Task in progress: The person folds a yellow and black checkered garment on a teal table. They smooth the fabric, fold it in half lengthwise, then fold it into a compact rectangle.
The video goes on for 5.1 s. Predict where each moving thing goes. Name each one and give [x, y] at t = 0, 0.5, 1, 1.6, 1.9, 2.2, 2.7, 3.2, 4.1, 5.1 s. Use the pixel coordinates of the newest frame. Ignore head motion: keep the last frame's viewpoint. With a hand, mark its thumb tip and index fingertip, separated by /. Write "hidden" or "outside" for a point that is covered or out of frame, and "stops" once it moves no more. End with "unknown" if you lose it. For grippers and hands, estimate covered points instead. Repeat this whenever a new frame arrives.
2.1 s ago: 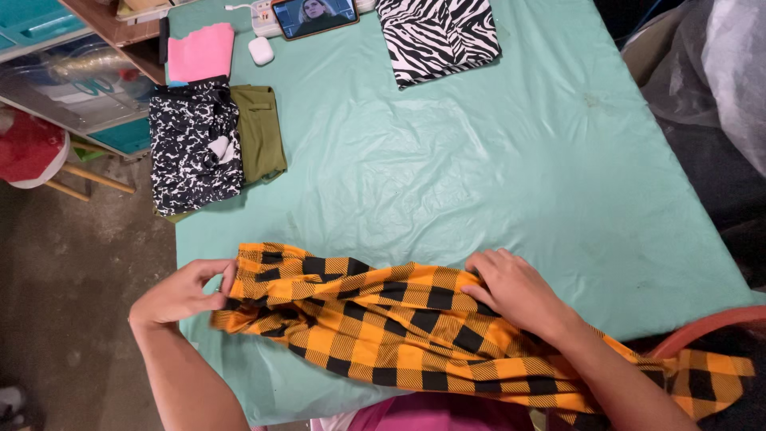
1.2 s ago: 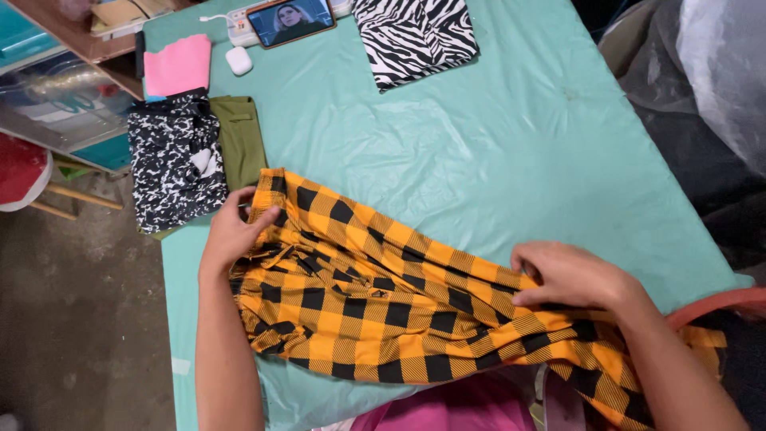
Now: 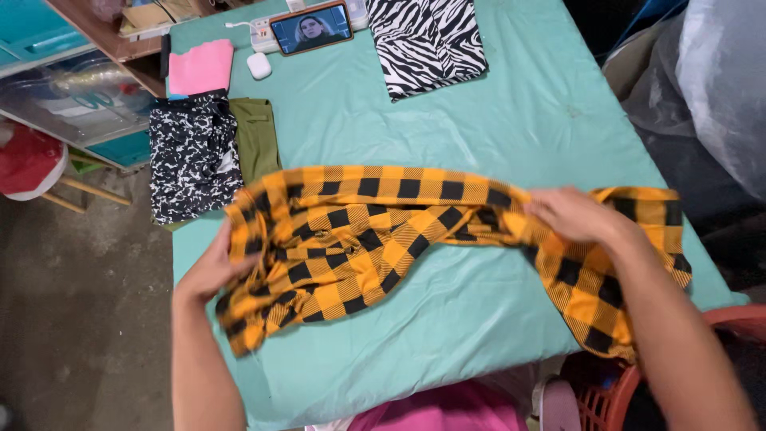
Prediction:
yellow and black checkered pants: [419, 227] [405, 239] [404, 241] [409, 242] [407, 243] [409, 251] [415, 257] [417, 238] [424, 232] [407, 246]
left hand: [260, 261]/[244, 217] [186, 261]/[161, 222] [199, 232]/[176, 224] [363, 262]/[356, 237] [517, 226]/[516, 220] [540, 400]/[551, 391] [381, 175]/[371, 155] [323, 135]/[316, 138] [536, 187]/[544, 167] [483, 270]/[503, 237]
right hand: [528, 209]/[533, 210] [590, 140]/[592, 133] [548, 155]/[556, 160] [527, 177]/[542, 160] [501, 177]/[519, 159] [503, 171]/[520, 157] [619, 181]/[635, 168] [674, 103]/[672, 108] [651, 430]/[660, 417] [663, 114]/[683, 114]

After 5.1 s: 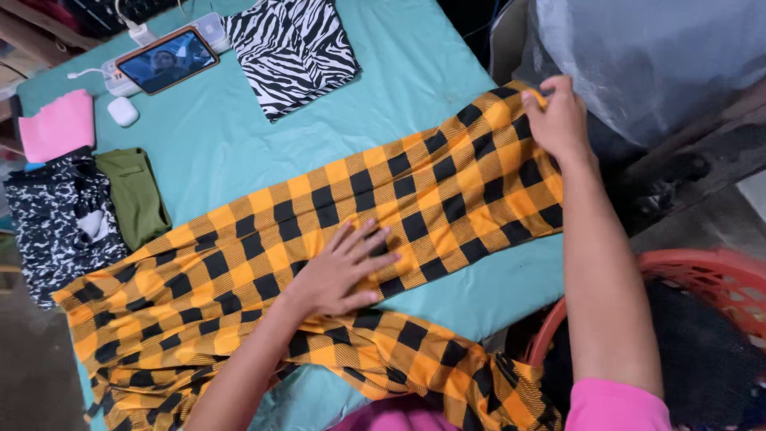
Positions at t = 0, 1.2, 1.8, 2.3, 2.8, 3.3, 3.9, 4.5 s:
yellow and black checkered pants: [311, 281] [317, 248] [340, 247] [344, 236] [345, 238] [317, 242] [330, 244] [331, 246]
left hand: [382, 291]/[398, 252] [310, 150]/[295, 140] [404, 123]/[400, 100] [479, 92]/[467, 86] [465, 62]/[468, 43] [344, 125]/[331, 119] [340, 114]/[332, 117] [311, 137]/[297, 142]
right hand: [528, 93]/[547, 89] [521, 83]/[531, 87] [527, 139]/[555, 119] [555, 139]/[567, 140] [553, 144]/[564, 142] [524, 107]/[541, 99] [517, 65]/[523, 65] [527, 121]/[540, 126]

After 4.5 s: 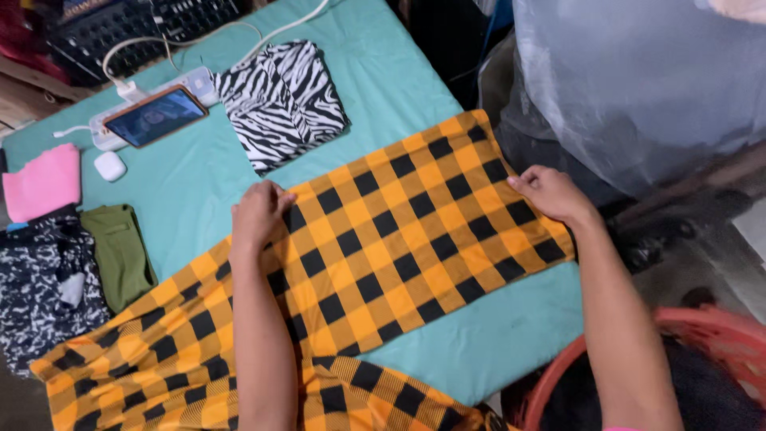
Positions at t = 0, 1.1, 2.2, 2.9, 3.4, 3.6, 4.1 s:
yellow and black checkered pants: [311, 311] [295, 343] [250, 346] [258, 342] [261, 347] [264, 347] [268, 343]
left hand: [291, 197]/[276, 201] [46, 401]/[12, 412] outside [56, 392]/[4, 380] [29, 405]/[11, 396] [44, 401]/[19, 396] [49, 416]/[42, 422]
right hand: [509, 181]/[523, 183] [255, 315]/[251, 284] [232, 323]/[222, 292] [233, 325]/[222, 296] stops

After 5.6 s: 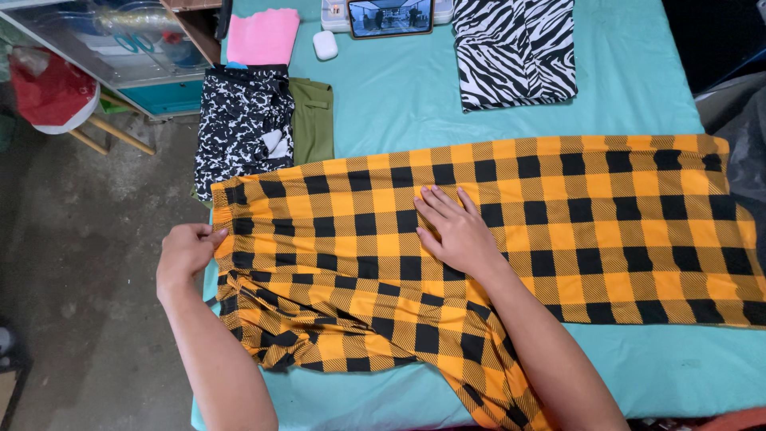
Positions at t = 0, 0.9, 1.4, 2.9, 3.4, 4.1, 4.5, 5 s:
left hand: [226, 233]/[215, 236] [400, 234]/[387, 189] [392, 232]/[375, 183] [382, 237]/[381, 205] [381, 235]/[380, 197] [381, 229]/[381, 189] [392, 218]/[393, 181] [402, 236]/[409, 196]
right hand: [419, 228]/[417, 199] [421, 230]/[420, 197] [414, 243]/[419, 195] [429, 231]/[439, 183] [427, 230]/[437, 184] [364, 365]/[352, 312] [364, 346]/[361, 289] [366, 346]/[361, 292]

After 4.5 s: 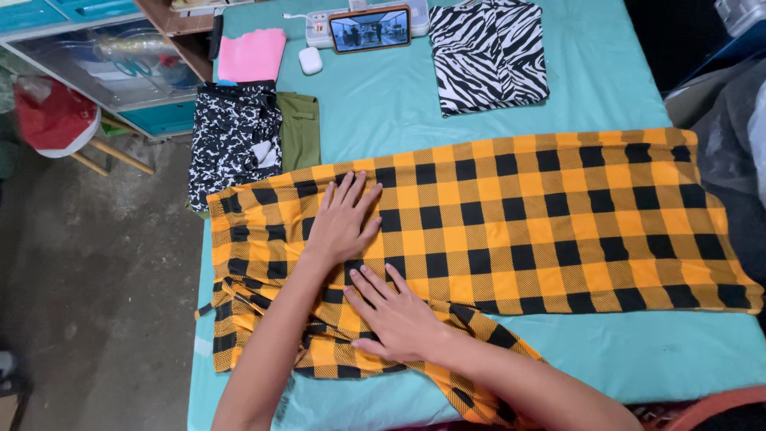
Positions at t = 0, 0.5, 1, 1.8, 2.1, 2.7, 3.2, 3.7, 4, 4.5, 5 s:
yellow and black checkered pants: [423, 261] [424, 260] [420, 260] [419, 265] [421, 264] [418, 265] [417, 265] [417, 267] [420, 262] [421, 265] [424, 279]
left hand: [379, 221]/[377, 185] [388, 237]/[394, 198] [334, 326]/[332, 296] [309, 312]/[303, 289] [269, 290]/[250, 265] [241, 284]/[204, 279] [228, 272]/[196, 266] [224, 293]/[197, 275] [198, 295]/[181, 287] [228, 333]/[202, 321] [157, 334]/[164, 327]
right hand: [354, 345]/[349, 289] [356, 345]/[350, 292] [415, 337]/[415, 308] [455, 321]/[465, 288] [477, 370]/[496, 350] [485, 351]/[497, 340] [515, 273]/[529, 272] [516, 308]/[514, 276] [518, 381]/[517, 370] [512, 331]/[512, 315] outside/[474, 424]

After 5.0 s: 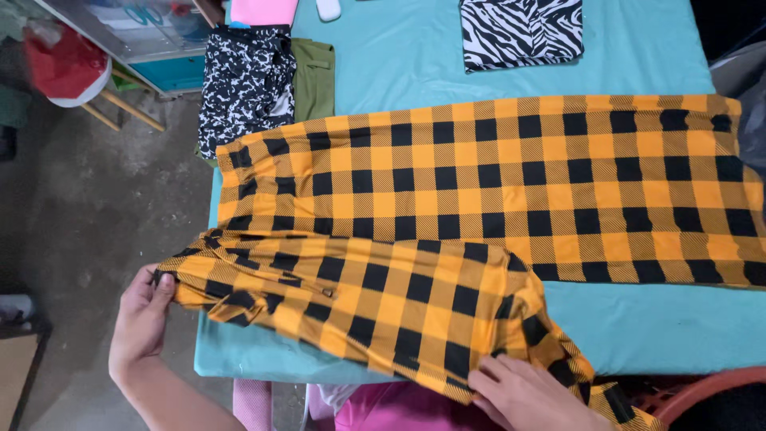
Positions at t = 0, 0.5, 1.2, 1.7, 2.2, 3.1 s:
yellow and black checkered pants: [437, 239] [433, 234] [458, 233] [454, 233] [460, 231] [451, 238]
left hand: [170, 273]/[176, 268] [369, 253]/[368, 221] [531, 348]/[515, 321] [529, 337]/[500, 317] [539, 270]/[529, 260] [511, 303]/[510, 268]
right hand: [472, 401]/[475, 381] [528, 368]/[539, 324] [559, 419]/[552, 398] outside [631, 331]/[647, 304] outside/[755, 348]

